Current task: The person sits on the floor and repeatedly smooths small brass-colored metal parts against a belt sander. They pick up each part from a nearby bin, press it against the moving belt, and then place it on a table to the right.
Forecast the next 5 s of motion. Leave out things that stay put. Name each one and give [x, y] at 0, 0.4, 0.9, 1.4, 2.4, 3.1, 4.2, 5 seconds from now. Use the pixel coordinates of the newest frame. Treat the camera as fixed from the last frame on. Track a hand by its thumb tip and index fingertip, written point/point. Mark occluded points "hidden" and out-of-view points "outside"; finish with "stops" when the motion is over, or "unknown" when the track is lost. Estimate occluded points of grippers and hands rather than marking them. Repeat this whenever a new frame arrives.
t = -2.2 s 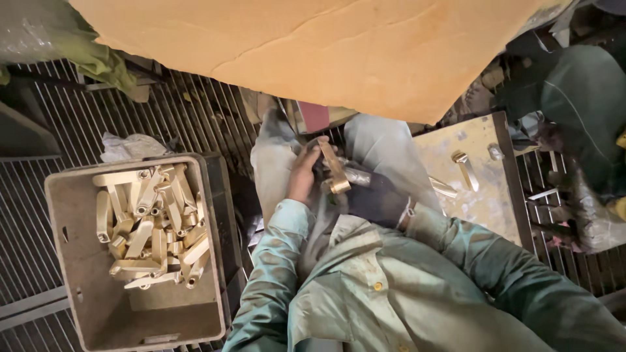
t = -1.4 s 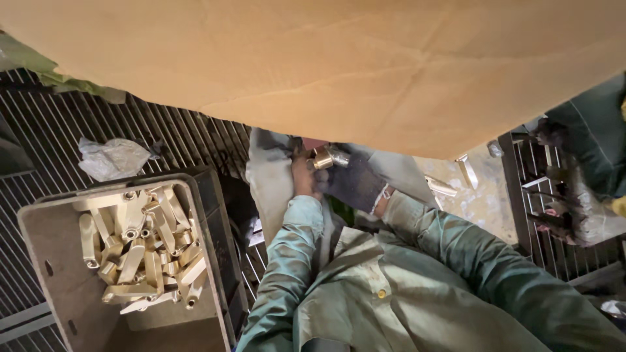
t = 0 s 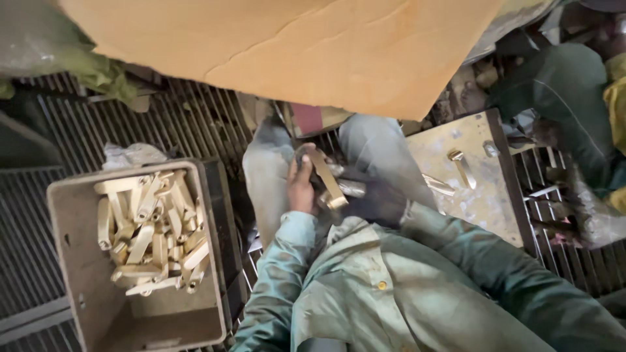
brass lever handle: [327, 180] [325, 186] [328, 184] [327, 165] [323, 144] [319, 147] [328, 168] [339, 187]
small dark pad: [305, 161] [297, 173] [294, 170] hidden hidden hidden [314, 171] [309, 188]
left hand: [307, 157]/[313, 149] [305, 165]/[307, 156] [305, 158]/[304, 155] [312, 149]/[321, 146] [307, 138]/[317, 135] [323, 147]/[318, 142] [304, 152]/[313, 144] [302, 176]/[308, 162]
right hand: [338, 209]/[327, 189] [346, 206]/[332, 191] [349, 202]/[332, 179] [337, 196]/[332, 187] [341, 137]/[322, 139] [315, 155]/[317, 151] [344, 192]/[339, 187] [364, 191]/[345, 183]

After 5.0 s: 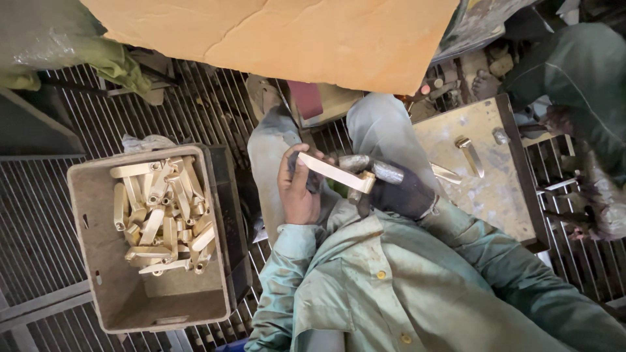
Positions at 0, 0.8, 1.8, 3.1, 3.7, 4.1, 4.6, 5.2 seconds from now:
brass lever handle: [335, 173] [325, 140] [321, 137] [333, 161] [347, 182] [361, 163] [354, 161] [343, 159]
small dark pad: [305, 172] [317, 151] hidden [311, 161] [303, 169] [319, 176] hidden hidden
left hand: [299, 159]/[306, 146] [311, 126]/[323, 120] [323, 131]/[323, 127] [296, 151]/[307, 142] [313, 175]/[316, 154] [329, 173]/[334, 164] [347, 195]/[356, 205] [290, 190]/[277, 170]
right hand: [360, 178]/[343, 169] [340, 148]/[325, 155] [316, 148]/[323, 145] [353, 187]/[345, 175] [364, 187]/[345, 174] [388, 182]/[352, 154] [346, 191]/[335, 167] [344, 193]/[338, 161]

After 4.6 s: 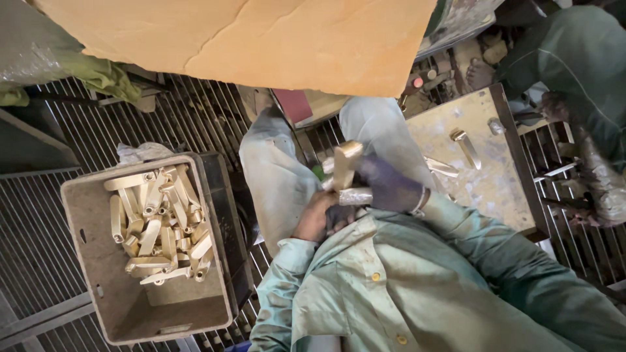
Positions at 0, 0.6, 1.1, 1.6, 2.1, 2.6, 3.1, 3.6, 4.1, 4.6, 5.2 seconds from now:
brass lever handle: [343, 166] [333, 163] [318, 161] [311, 139] [317, 150] [311, 141] [310, 139] [311, 147] [308, 148] [311, 172] [313, 150]
small dark pad: hidden hidden [307, 167] hidden hidden hidden hidden hidden hidden [294, 170] [291, 155]
left hand: [340, 198]/[350, 207] [282, 197]/[268, 178] [298, 155]/[308, 144] [298, 135]/[305, 133] [303, 135]/[311, 136] [296, 137]/[304, 134] [296, 133]/[304, 131] [301, 133]/[309, 131] [290, 146]/[303, 139] [284, 149]/[303, 151] [288, 152]/[292, 141]
right hand: [337, 197]/[325, 173] [336, 198]/[328, 165] [324, 187]/[322, 164] [308, 162]/[311, 155] [314, 133]/[312, 145] [312, 163]/[312, 149] [311, 161]/[307, 149] [300, 119]/[297, 131] [314, 177]/[310, 152] [328, 194]/[309, 183] [319, 170]/[323, 151]

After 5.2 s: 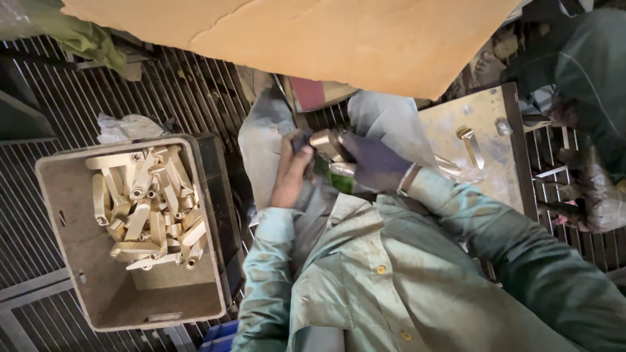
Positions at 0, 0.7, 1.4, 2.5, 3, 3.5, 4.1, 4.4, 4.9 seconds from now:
brass lever handle: [329, 147] [329, 147] [323, 135] [337, 150] [331, 137] [341, 139] [341, 117] [328, 114] [329, 125]
small dark pad: [304, 150] hidden hidden [319, 148] [315, 138] [318, 143] [320, 139] [321, 137] [322, 134]
left hand: [303, 147]/[306, 134] [311, 124]/[315, 123] [311, 125]/[315, 121] [310, 126]/[325, 125] [305, 120]/[315, 120] [310, 124]/[320, 118] [315, 130]/[319, 115] [312, 118]/[316, 111] [312, 119]/[322, 116]
right hand: [334, 169]/[339, 147] [323, 153]/[320, 152] [321, 154]/[323, 147] [350, 176]/[336, 154] [343, 146]/[332, 131] [346, 142]/[339, 124] [342, 120]/[340, 101] [346, 90]/[347, 70] [347, 74]/[344, 57]

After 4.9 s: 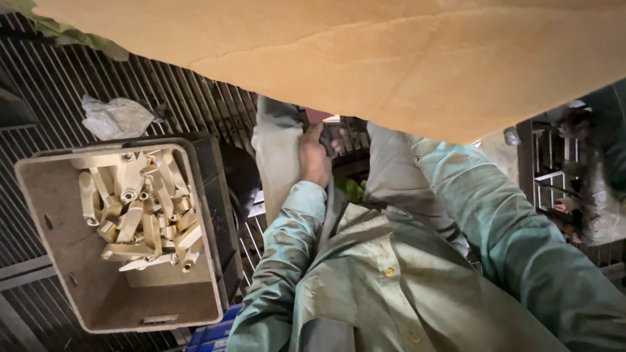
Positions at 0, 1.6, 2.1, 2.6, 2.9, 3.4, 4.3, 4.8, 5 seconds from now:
brass lever handle: [332, 119] hidden hidden hidden [473, 167] stops
brass lever handle: hidden hidden hidden [164, 169] [191, 206] [370, 195] hidden hidden [330, 172]
small dark pad: [329, 139] [241, 187] [225, 200] [209, 212] [197, 221] [339, 203] hidden hidden hidden
left hand: [319, 123]/[329, 120] [248, 181]/[239, 165] [152, 185]/[137, 184] [185, 178]/[161, 173] [216, 203]/[201, 196] [347, 222]/[347, 195] unknown
right hand: [359, 77]/[357, 57] [465, 151]/[456, 143] unknown

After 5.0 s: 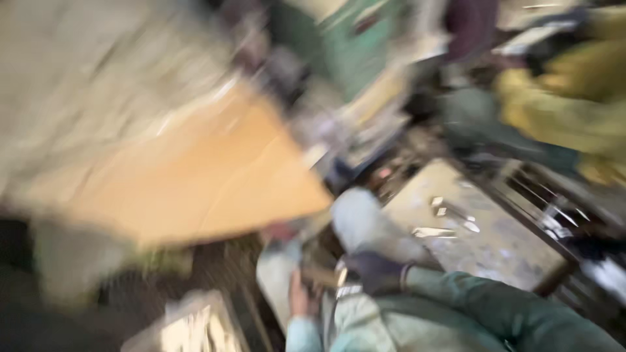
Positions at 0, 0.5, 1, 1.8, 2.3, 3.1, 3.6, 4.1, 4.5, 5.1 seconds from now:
brass lever handle: [325, 278] [325, 273] [314, 260] [320, 254] [319, 258] [317, 265] [315, 255] [314, 247] [320, 249] [314, 248]
small dark pad: hidden [316, 282] [311, 266] hidden hidden hidden hidden hidden hidden hidden
left hand: [294, 268]/[306, 263] [306, 268]/[316, 265] [302, 255]/[313, 251] [308, 255]/[316, 249] [312, 250]/[316, 246] [298, 258]/[309, 251] [303, 253]/[304, 244] [302, 246]/[312, 237] stops
right hand: [353, 289]/[341, 271] [333, 303]/[334, 279] [315, 284]/[320, 263] [304, 264]/[313, 245] [315, 261]/[330, 259] [320, 293]/[323, 268] [311, 274]/[316, 257] [297, 258]/[304, 238] [306, 256]/[321, 246] [303, 262]/[313, 247]

